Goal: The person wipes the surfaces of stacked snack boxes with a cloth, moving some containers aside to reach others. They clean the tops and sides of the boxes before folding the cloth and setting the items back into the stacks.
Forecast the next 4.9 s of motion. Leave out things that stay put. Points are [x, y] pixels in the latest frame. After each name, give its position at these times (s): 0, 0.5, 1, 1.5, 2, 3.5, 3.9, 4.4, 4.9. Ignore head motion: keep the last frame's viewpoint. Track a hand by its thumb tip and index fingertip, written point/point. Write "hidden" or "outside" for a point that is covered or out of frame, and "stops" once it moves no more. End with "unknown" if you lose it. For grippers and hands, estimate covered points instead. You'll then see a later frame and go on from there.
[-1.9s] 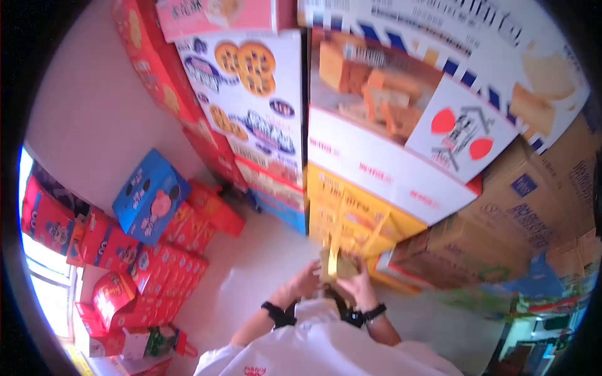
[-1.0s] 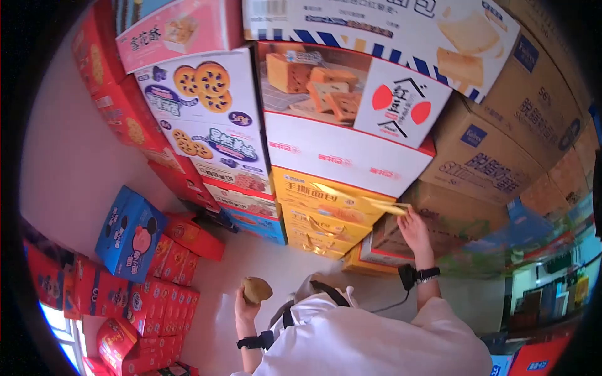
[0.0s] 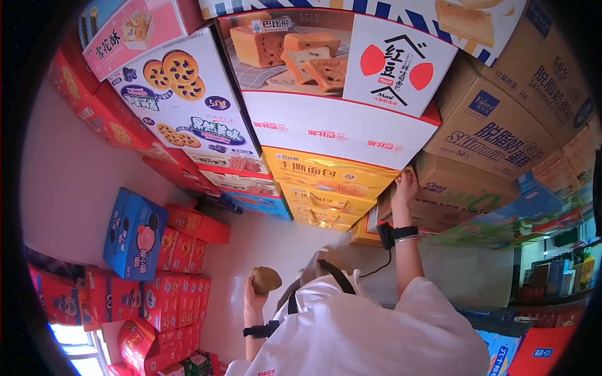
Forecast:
olive-green cloth: [266, 279] [259, 279] [256, 284] [252, 296] [253, 302] [261, 259] [322, 221] hidden hidden
left hand: [251, 276]/[257, 271] [243, 277]/[249, 272] [240, 284]/[245, 278] [238, 298]/[243, 292] [239, 303]/[243, 297] [252, 260]/[245, 249] [278, 230]/[275, 222] [238, 13]/outside unknown
right hand: [404, 169]/[405, 172] [401, 168]/[403, 168] [405, 164]/[400, 165] [405, 168]/[401, 169] [405, 165]/[402, 167] [281, 256]/[280, 252] [344, 180]/[336, 183] unknown

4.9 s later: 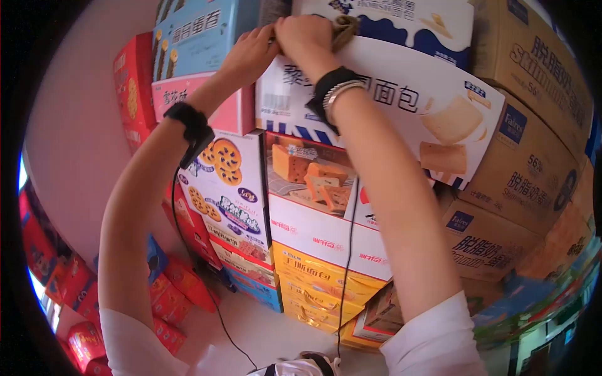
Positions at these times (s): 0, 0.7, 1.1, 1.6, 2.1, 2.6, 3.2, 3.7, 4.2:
olive-green cloth: [339, 31] [447, 85] [422, 99] [304, 122] [422, 181] [289, 190] [407, 217] [419, 218] [417, 235]
right hand: [278, 22]/[288, 32] [436, 64]/[448, 54] [396, 94]/[416, 75] [281, 141]/[280, 116] [400, 199]/[407, 176] [286, 202]/[273, 183] [400, 228]/[401, 211] [411, 222]/[426, 211] [410, 234]/[423, 227]

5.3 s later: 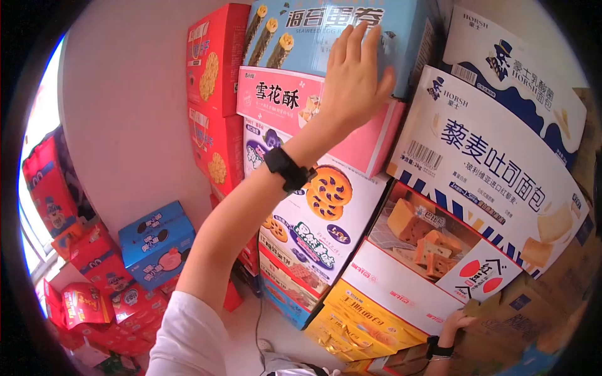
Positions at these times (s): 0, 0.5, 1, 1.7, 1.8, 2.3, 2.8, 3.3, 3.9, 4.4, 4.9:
olive-green cloth: [482, 308] [470, 314] [483, 304] [487, 311] [488, 314] [494, 313] [489, 215] [343, 3] [259, 11] outside [260, 23]
left hand: [388, 68]/[380, 30] [391, 61]/[377, 28] [393, 64]/[373, 29] [261, 86]/[253, 64] [254, 88]/[246, 67] [244, 88]/[242, 65] [241, 85]/[243, 66] [239, 84]/[239, 64] [243, 88]/[239, 64] [233, 98]/[236, 74] [208, 127]/[210, 103]
right hand: [470, 305]/[480, 306] [457, 295]/[470, 298] [471, 302]/[487, 304] [472, 292]/[484, 296] [476, 292]/[489, 296] [489, 300]/[501, 307] [474, 207]/[497, 211] [331, 10]/outside [249, 20]/[247, 2] outside [247, 22]/[251, 13]

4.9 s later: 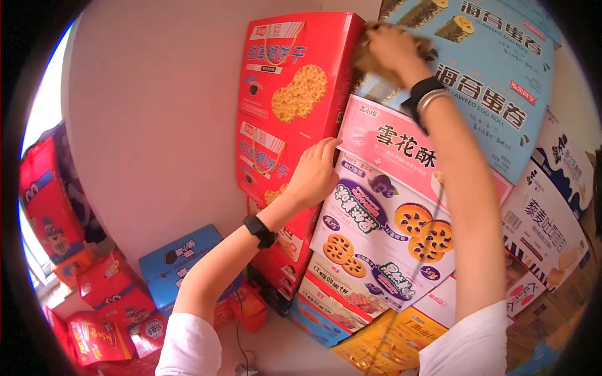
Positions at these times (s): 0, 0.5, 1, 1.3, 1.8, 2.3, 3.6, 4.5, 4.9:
olive-green cloth: [388, 53] [423, 94] [523, 126] [493, 175] [411, 183] [360, 123] [452, 194] [351, 170] [361, 182]
left hand: [329, 168]/[337, 140] [424, 139]/[424, 103] [528, 168]/[530, 126] [487, 221]/[492, 181] [411, 222]/[403, 187] [369, 140]/[354, 121] [452, 237]/[450, 202] [362, 198]/[347, 171] [379, 209]/[366, 186]
right hand: [375, 45]/[375, 35] [407, 103]/[413, 81] [510, 139]/[521, 115] [477, 192]/[489, 166] [403, 201]/[404, 184] [350, 139]/[350, 129] [438, 219]/[447, 203] [350, 191]/[349, 173] [381, 215]/[383, 198]

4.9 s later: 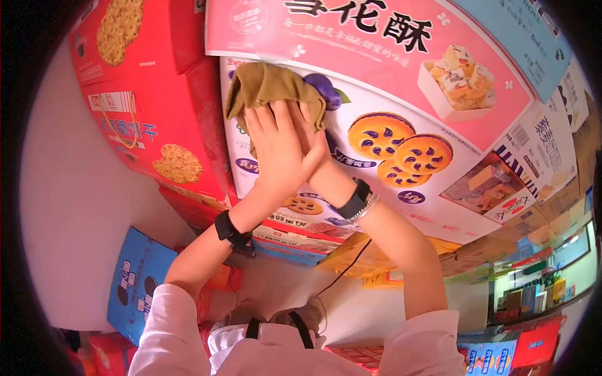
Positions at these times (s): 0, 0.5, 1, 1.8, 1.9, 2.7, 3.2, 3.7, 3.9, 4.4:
olive-green cloth: [273, 96] [432, 179] [406, 208] [266, 190] [282, 197] [336, 224] [251, 208] [372, 238] [373, 238] [336, 230]
left hand: [320, 134]/[285, 102] [450, 204]/[448, 192] [411, 230]/[417, 221] [279, 205]/[266, 190] [299, 211]/[282, 196] [346, 238]/[335, 228] [266, 208]/[246, 204] [372, 240]/[355, 225] [370, 240]/[361, 229] [323, 223]/[322, 229]
right hand: [321, 134]/[317, 108] [349, 166]/[344, 145] [296, 175]/[288, 158] [265, 184]/[262, 167] [277, 191]/[275, 174] [270, 242]/[265, 228] [260, 231]/[257, 217] [358, 250]/[358, 241] [359, 249]/[359, 241] [321, 235]/[320, 228]

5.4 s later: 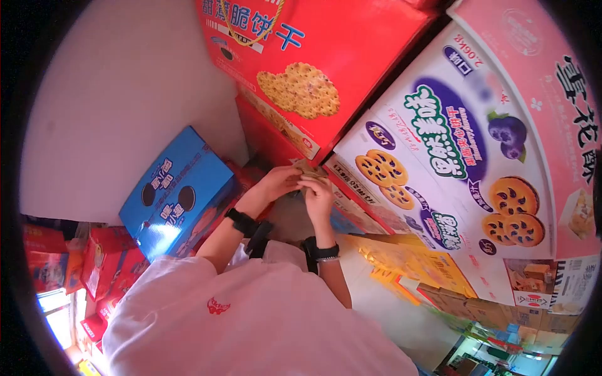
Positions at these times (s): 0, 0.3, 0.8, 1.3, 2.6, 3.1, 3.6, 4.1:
olive-green cloth: [311, 175] [321, 199] [357, 230] [337, 221] [343, 219] [343, 254] [313, 271] [232, 298]
left hand: [297, 169]/[303, 170] [310, 189]/[318, 189] [351, 216]/[359, 218] [317, 205]/[319, 202] [336, 212]/[338, 212] [339, 239]/[340, 238] [299, 267]/[290, 263] [231, 297]/[225, 291]
right hand: [311, 188]/[304, 184] [337, 211]/[331, 203] [364, 240]/[359, 236] [357, 237]/[354, 236] [352, 233]/[349, 215] [348, 249]/[343, 247] [319, 265]/[317, 266] [248, 299]/[244, 293]

